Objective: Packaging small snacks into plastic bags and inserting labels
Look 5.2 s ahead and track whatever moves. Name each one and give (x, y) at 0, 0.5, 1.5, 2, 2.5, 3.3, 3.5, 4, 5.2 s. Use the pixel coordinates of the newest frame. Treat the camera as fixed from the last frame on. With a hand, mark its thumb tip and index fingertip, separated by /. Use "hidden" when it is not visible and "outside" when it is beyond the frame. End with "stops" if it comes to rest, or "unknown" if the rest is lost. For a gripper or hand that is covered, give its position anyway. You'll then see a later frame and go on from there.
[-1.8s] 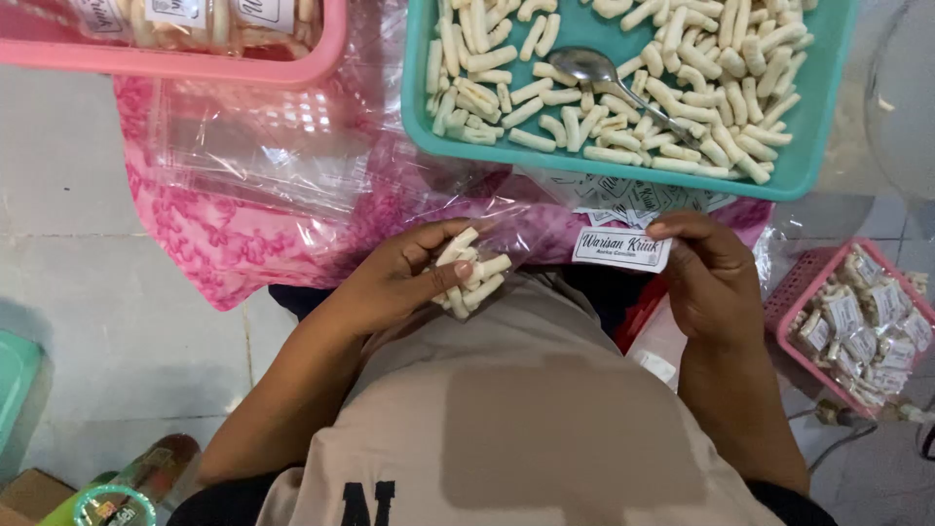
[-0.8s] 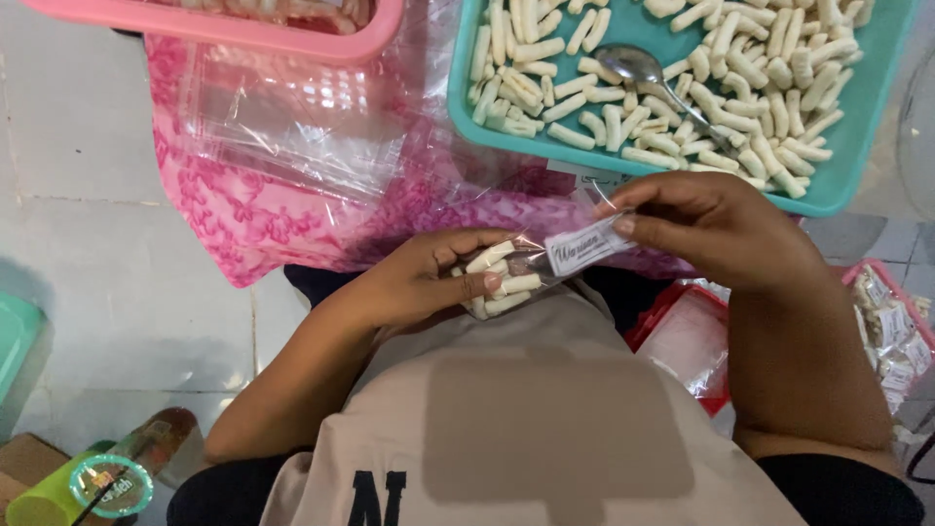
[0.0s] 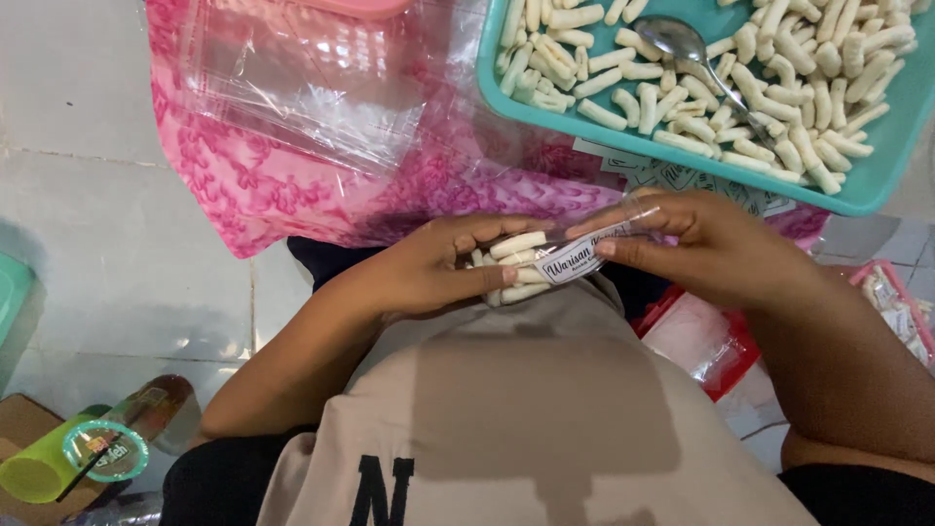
clear bag of snack sticks: (538, 260) (541, 254) (539, 259) (529, 259) (525, 258) (515, 266) (518, 236) (591, 200) (647, 40)
white printed paper label: (581, 254) (569, 252) (542, 271) (526, 272) (522, 271) (515, 280) (519, 256) (593, 215) (646, 64)
left hand: (507, 281)/(544, 232) (513, 277)/(544, 228) (483, 298)/(538, 232) (501, 301)/(542, 227) (502, 298)/(537, 246) (506, 297)/(536, 252) (504, 255)/(525, 224) (569, 206)/(592, 182) (604, 30)/outside
right hand: (613, 256)/(577, 237) (605, 249)/(585, 226) (599, 256)/(595, 239) (587, 273)/(585, 246) (588, 278)/(580, 240) (553, 282)/(542, 265) (620, 248)/(646, 188) (624, 207)/(644, 176) (694, 66)/(711, 27)

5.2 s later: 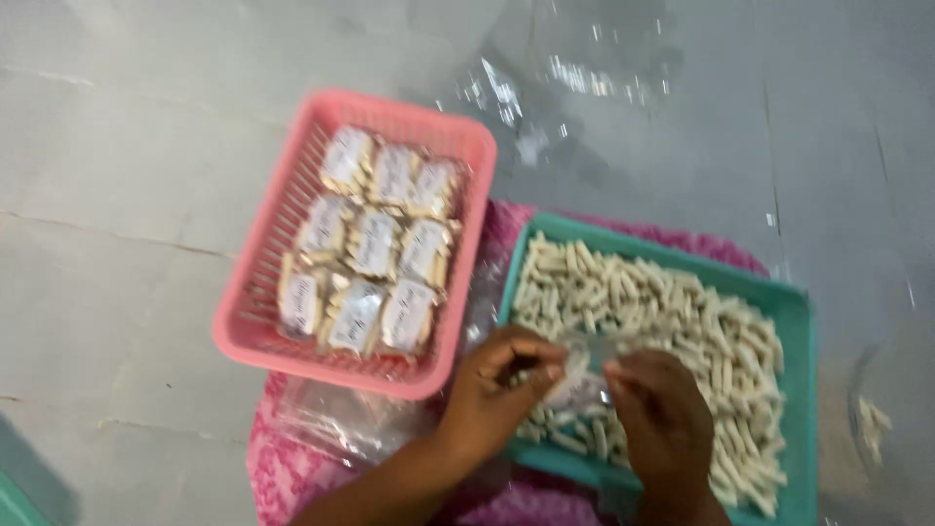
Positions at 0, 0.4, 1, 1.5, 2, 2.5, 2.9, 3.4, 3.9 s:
clear bag of snack sticks: (580, 380) (576, 382) (584, 379) (582, 383) (576, 407) (600, 392) (540, 313) (434, 185) (433, 204)
white printed paper label: (581, 392) hidden hidden hidden (584, 410) (611, 389) (560, 303) (437, 177) (438, 199)
left hand: (555, 377)/(556, 362) (554, 394)/(550, 367) (555, 400)/(569, 383) (563, 398)/(563, 384) (564, 397)/(556, 386) (553, 375)/(550, 341) (577, 397)/(582, 371) (581, 412)/(593, 385) (574, 425)/(589, 399)
right hand: (612, 392)/(614, 374) (604, 402)/(615, 382) (608, 406)/(620, 389) (621, 402)/(624, 394) (619, 410)/(643, 373) (620, 430)/(619, 395) (578, 342)/(570, 286) (437, 190)/(440, 150) (433, 212)/(439, 189)

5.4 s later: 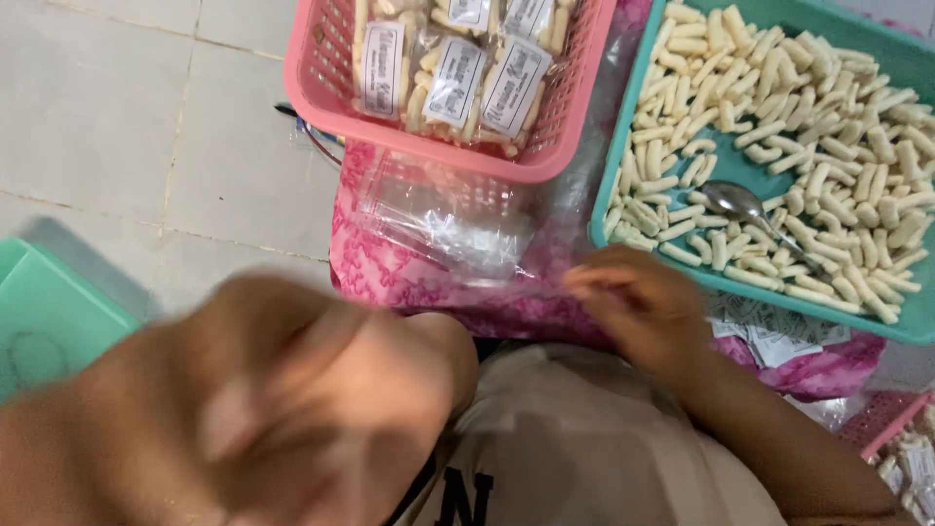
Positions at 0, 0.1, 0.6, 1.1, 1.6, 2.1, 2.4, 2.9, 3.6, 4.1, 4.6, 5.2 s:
clear plastic bag: hidden hidden (696, 203) (697, 210) (665, 244) (695, 238) (709, 243) (717, 240) (703, 239) (713, 212) (686, 197) (611, 166)
metal spoon: (763, 219) (763, 219) (763, 219) (763, 219) (763, 219) (763, 219) (763, 219) (763, 219) (763, 219) (763, 219) (763, 219) (730, 243)
left hand: (288, 415)/(342, 390) (363, 318)/(399, 292) (667, 295)/(692, 148) (670, 234)/(664, 228) (662, 240)/(665, 236) (691, 235)/(683, 233) (687, 250)/(689, 235) (666, 228)/(652, 233) (673, 248)/(669, 220) (672, 207)/(651, 214) (686, 237)/(683, 117) (592, 128)/(588, 104)
right hand: (570, 301)/(563, 282) (587, 292)/(586, 273) (745, 239)/(766, 201) (730, 218)/(718, 189) (683, 238)/(664, 237) (686, 254)/(703, 201) (727, 231)/(711, 229) (789, 243)/(787, 213) (755, 265)/(748, 251) (837, 265)/(794, 243) (723, 274)/(724, 194) (772, 261)/(770, 241)

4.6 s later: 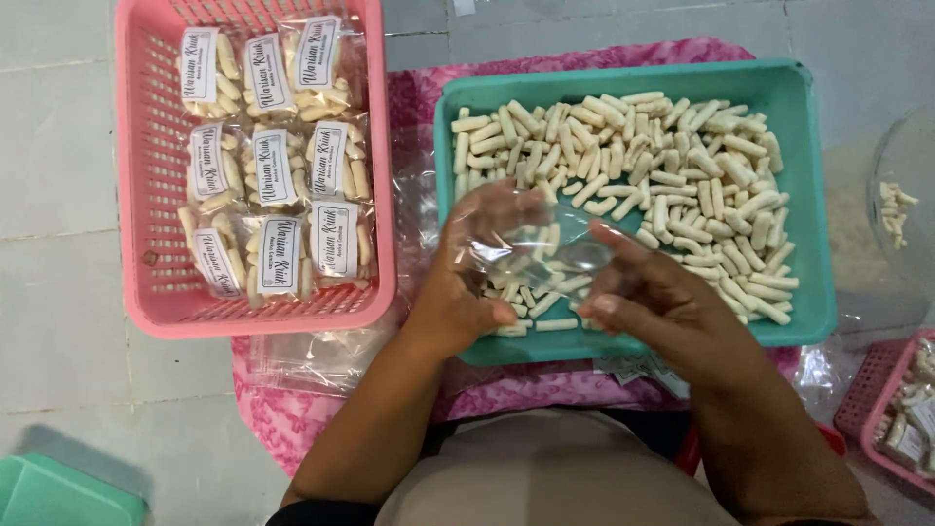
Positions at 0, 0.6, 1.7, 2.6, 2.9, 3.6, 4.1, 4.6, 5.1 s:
clear plastic bag: (538, 257) (468, 244) (473, 234) (476, 232) (476, 227) (478, 228) (489, 236) (487, 226) (485, 226)
metal spoon: (602, 259) (620, 271) (618, 235) (638, 217) (678, 228) (620, 224) (731, 196) (659, 256) (742, 225)
left hand: (516, 319)/(508, 190) (431, 223)/(434, 192) (416, 209)/(432, 183) (415, 206)/(431, 181) (404, 206)/(425, 184) (414, 206)/(436, 192) (411, 199)/(438, 211) (415, 198)/(442, 195) (417, 199)/(445, 195)
right hand: (604, 312)/(587, 232) (665, 273)/(660, 253) (645, 248)/(627, 233) (692, 193)/(681, 163) (767, 192)/(760, 165) (724, 253)/(732, 221) (892, 226)/(888, 212) (711, 224)/(694, 203) (877, 188)/(869, 155)

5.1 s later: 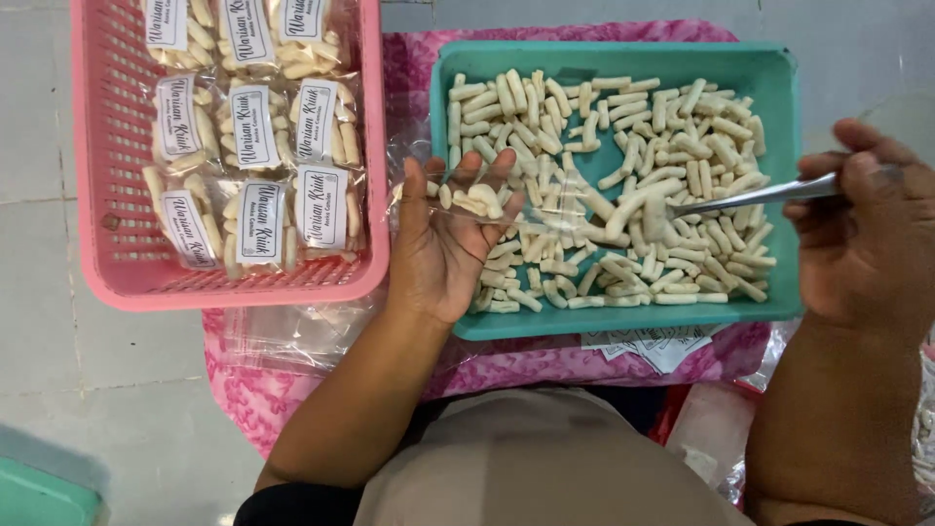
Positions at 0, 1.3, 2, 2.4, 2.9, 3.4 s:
clear plastic bag: (479, 202) (512, 198) (506, 193) (506, 195) (503, 199) (502, 202)
metal spoon: (723, 203) (680, 200) (648, 228) (745, 191) (737, 172) (720, 222)
left hand: (406, 172)/(436, 168) (431, 179)/(467, 185) (421, 171)/(473, 170) (426, 174)/(463, 171) (433, 174)/(470, 178) (434, 169)/(485, 175)
right hand: (862, 163)/(853, 131) (860, 283)/(865, 242) (751, 182)/(740, 163) (925, 152)/(921, 117) outside/(934, 208) outside/(886, 275)

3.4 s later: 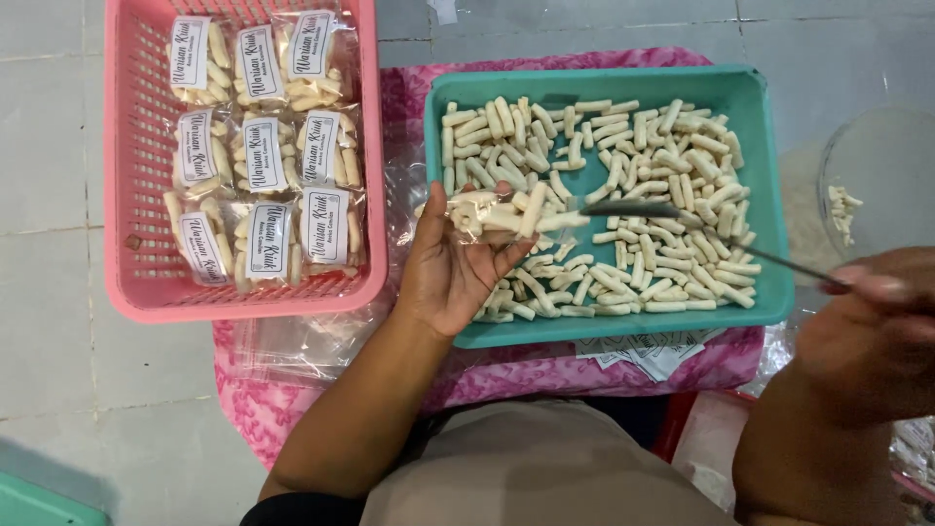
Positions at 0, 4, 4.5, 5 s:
clear plastic bag: (497, 216) (508, 238) (493, 247) (500, 248)
metal spoon: (709, 234) (612, 253) stops
left hand: (433, 187)/(481, 192) (446, 211)/(492, 213) (429, 219)/(480, 222) (439, 218)/(499, 225)

